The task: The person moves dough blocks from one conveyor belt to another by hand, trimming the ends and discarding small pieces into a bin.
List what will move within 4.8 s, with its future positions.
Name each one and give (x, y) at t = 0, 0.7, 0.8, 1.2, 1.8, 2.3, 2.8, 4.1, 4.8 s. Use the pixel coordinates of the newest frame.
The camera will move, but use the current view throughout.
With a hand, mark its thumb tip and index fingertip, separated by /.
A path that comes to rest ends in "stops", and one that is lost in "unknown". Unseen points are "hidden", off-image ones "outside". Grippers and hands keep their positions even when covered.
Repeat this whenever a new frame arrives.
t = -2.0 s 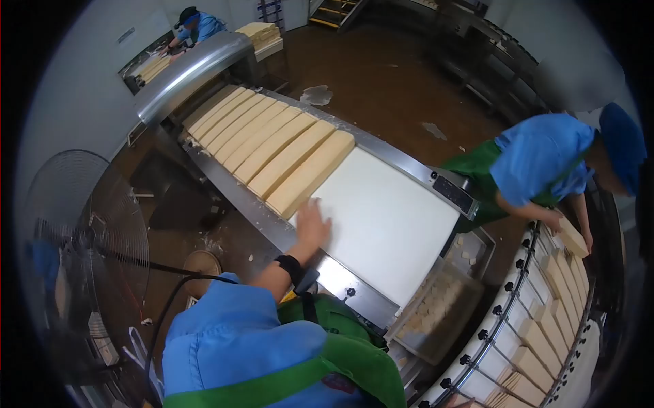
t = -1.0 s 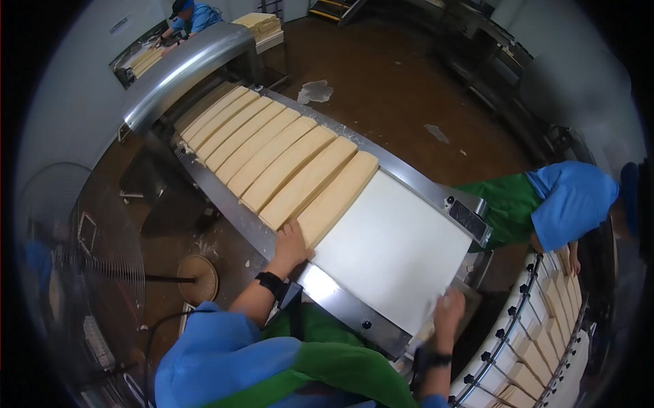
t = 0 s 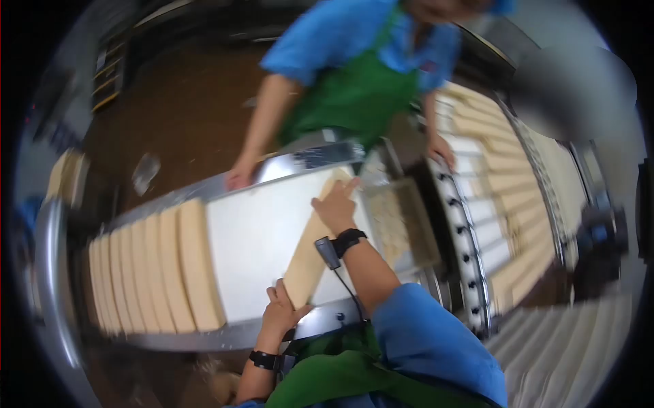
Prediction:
long pale dough block: (315, 243) (481, 265) (482, 262) (485, 257) (500, 253) (516, 245) stops
long pale dough block: (176, 270) (176, 270) (176, 270) (176, 270) (176, 270) (176, 270) (209, 252) (354, 242) (488, 236)
left hand: (310, 308)/(284, 282) (481, 288)/(491, 265) (486, 285)/(495, 265) (493, 275)/(499, 258) (490, 266)/(498, 252) (383, 261)/(381, 245) (226, 303)/(196, 312) (332, 284)/(314, 266) (481, 250)/(488, 231)
right hand: (317, 203)/(343, 183) (510, 245)/(509, 250) (513, 242)/(511, 248) (517, 239)/(518, 240) (504, 252)/(508, 241) (486, 255)/(483, 247) (353, 234)/(351, 217) (376, 208)/(403, 197) (509, 219)/(506, 226)

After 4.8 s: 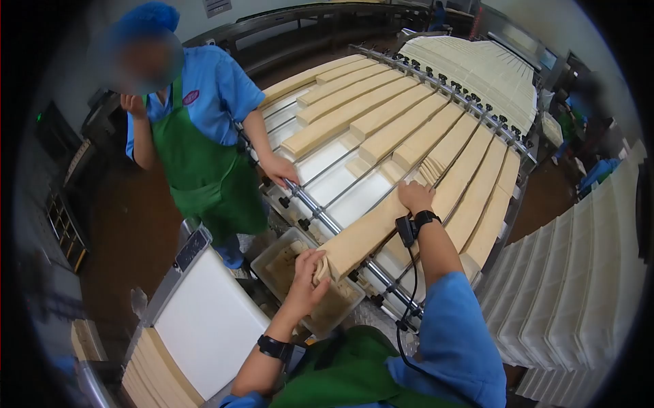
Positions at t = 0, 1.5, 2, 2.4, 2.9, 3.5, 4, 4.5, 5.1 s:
long pale dough block: (368, 233) (414, 191) (429, 173) stops
long pale dough block: (172, 367) (172, 367) (172, 367) (177, 356) (182, 357) (246, 309) (323, 223) (346, 207) (373, 184)
left hand: (328, 279)/(323, 251) (309, 271)/(304, 247) (207, 367)/(193, 370) (201, 385)/(184, 392) (205, 385)/(186, 388) (235, 353)/(211, 343) (292, 267)/(270, 240) (318, 235)/(309, 212) (320, 228)/(315, 209)
right hand: (403, 183)/(412, 189) (362, 243)/(359, 219) (277, 279)/(265, 262) (192, 330)/(182, 313) (153, 341)/(149, 324) (239, 272)/(256, 252) (358, 178)/(374, 179) (388, 159)/(395, 160) (338, 200)/(331, 194)

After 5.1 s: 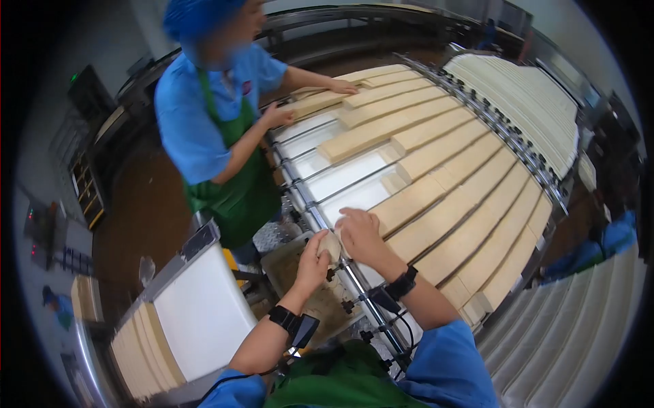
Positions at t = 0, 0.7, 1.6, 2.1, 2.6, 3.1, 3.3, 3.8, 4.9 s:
long pale dough block: (393, 212) (421, 196) (421, 196) (421, 196) (421, 196) (421, 196) (421, 196) (421, 196) hidden
long pale dough block: (161, 345) (161, 345) (172, 336) (197, 324) (271, 275) (328, 212) (331, 209) (371, 190) (364, 194)
left hand: (326, 253)/(325, 232) (196, 349)/(195, 346) (184, 366)/(168, 369) (196, 365)/(179, 354) (243, 320)/(218, 299) (280, 243)/(269, 218) (286, 238)/(277, 215) (309, 226)/(309, 208) (240, 351)/(239, 354)
right hand: (350, 229)/(344, 221) (287, 279)/(282, 270) (144, 319)/(143, 303) (178, 295)/(188, 274) (293, 237)/(329, 225) (381, 177)/(389, 180) (385, 176)/(393, 177) (330, 206)/(333, 189) (316, 221)/(322, 211)

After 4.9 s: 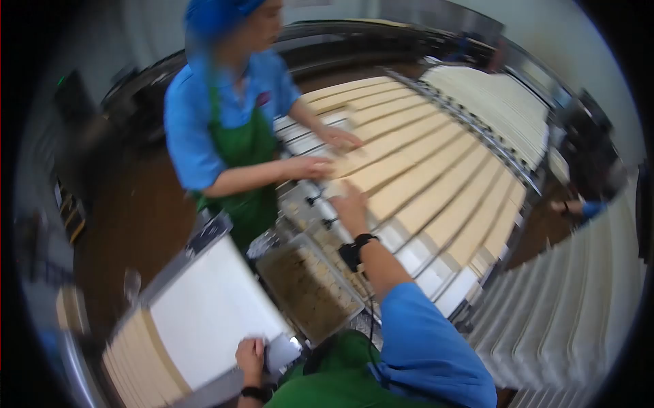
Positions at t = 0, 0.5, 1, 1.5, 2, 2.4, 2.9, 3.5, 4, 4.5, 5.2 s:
long pale dough block: (154, 358) (154, 358) (154, 358) (154, 358) (154, 358) (154, 358) (164, 341) (166, 341) (179, 337) (263, 299) (456, 305)
left hand: (259, 340)/(258, 343) (259, 338)/(257, 345) (259, 339)/(256, 345) (258, 337)/(258, 345) (249, 340)/(253, 345) (194, 369)/(195, 368) (182, 374)/(170, 386) (181, 370)/(165, 378) (191, 369)/(172, 369) (246, 341)/(224, 322) (410, 352)/(435, 350)
right hand: (333, 201)/(337, 193) (337, 203)/(335, 196) (341, 202)/(337, 197) (344, 198)/(345, 194) (344, 196)/(345, 195) (336, 198)/(340, 184) (227, 287)/(227, 283) (146, 326)/(142, 309) (161, 313)/(161, 287) (282, 267)/(312, 250) (475, 257)/(482, 261)

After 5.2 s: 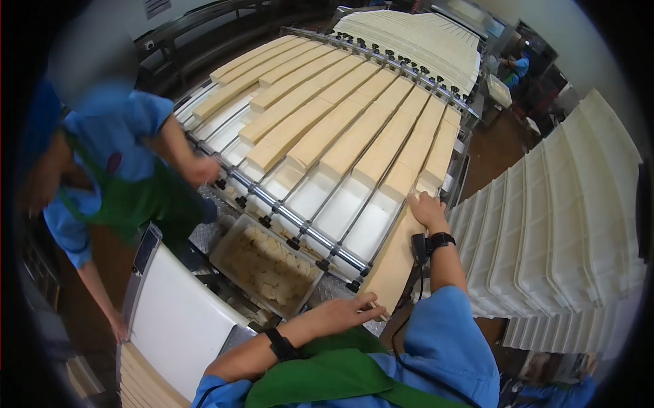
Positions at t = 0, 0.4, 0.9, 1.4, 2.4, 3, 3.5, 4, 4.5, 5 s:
long pale dough block: (396, 257) (406, 240) (414, 223) (407, 222) (421, 202) stops
long pale dough block: (146, 403) (146, 403) (146, 403) (146, 403) (146, 403) (151, 376) (152, 380) (162, 339) (199, 310) (330, 252)
small dough scrap: hidden hidden hidden (390, 255) (307, 271) hidden hidden hidden hidden hidden
left hand: (357, 319)/(384, 312) (369, 296)/(392, 286) (386, 279)/(388, 273) (321, 267)/(318, 262) (181, 356)/(170, 353) (184, 394)/(175, 406) (185, 393)/(174, 403) (193, 374)/(178, 371) (194, 333)/(180, 349) (299, 313)/(294, 294)
right hand: (410, 198)/(421, 199) (419, 189)/(426, 185) (399, 220)/(407, 201) (391, 260)/(395, 250) (312, 270)/(315, 263) (165, 334)/(155, 318) (131, 364)/(123, 348) (155, 304)/(155, 277) (244, 281)/(256, 242) (364, 199)/(387, 191)

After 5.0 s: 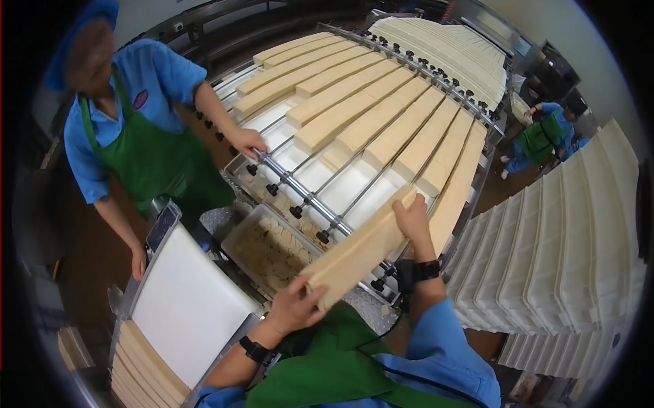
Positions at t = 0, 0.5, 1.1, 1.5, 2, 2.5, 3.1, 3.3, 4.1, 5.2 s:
long pale dough block: (363, 248) (405, 229) stops
small dough scrap: hidden (374, 273) (299, 265) hidden hidden hidden hidden hidden hidden hidden
left hand: (324, 307)/(324, 286) (361, 281)/(378, 272) (288, 280)/(283, 270) (266, 317)/(264, 316) (263, 317)/(260, 318) (263, 316)/(257, 320) stops
right hand: (397, 201)/(417, 195) (407, 205)/(422, 192) (379, 272)/(398, 239) (379, 271)/(398, 240) (380, 269)/(399, 243) (382, 267)/(400, 244) (384, 266)/(401, 243) (384, 265)/(401, 243) (385, 263)/(401, 243) (386, 259)/(402, 242)

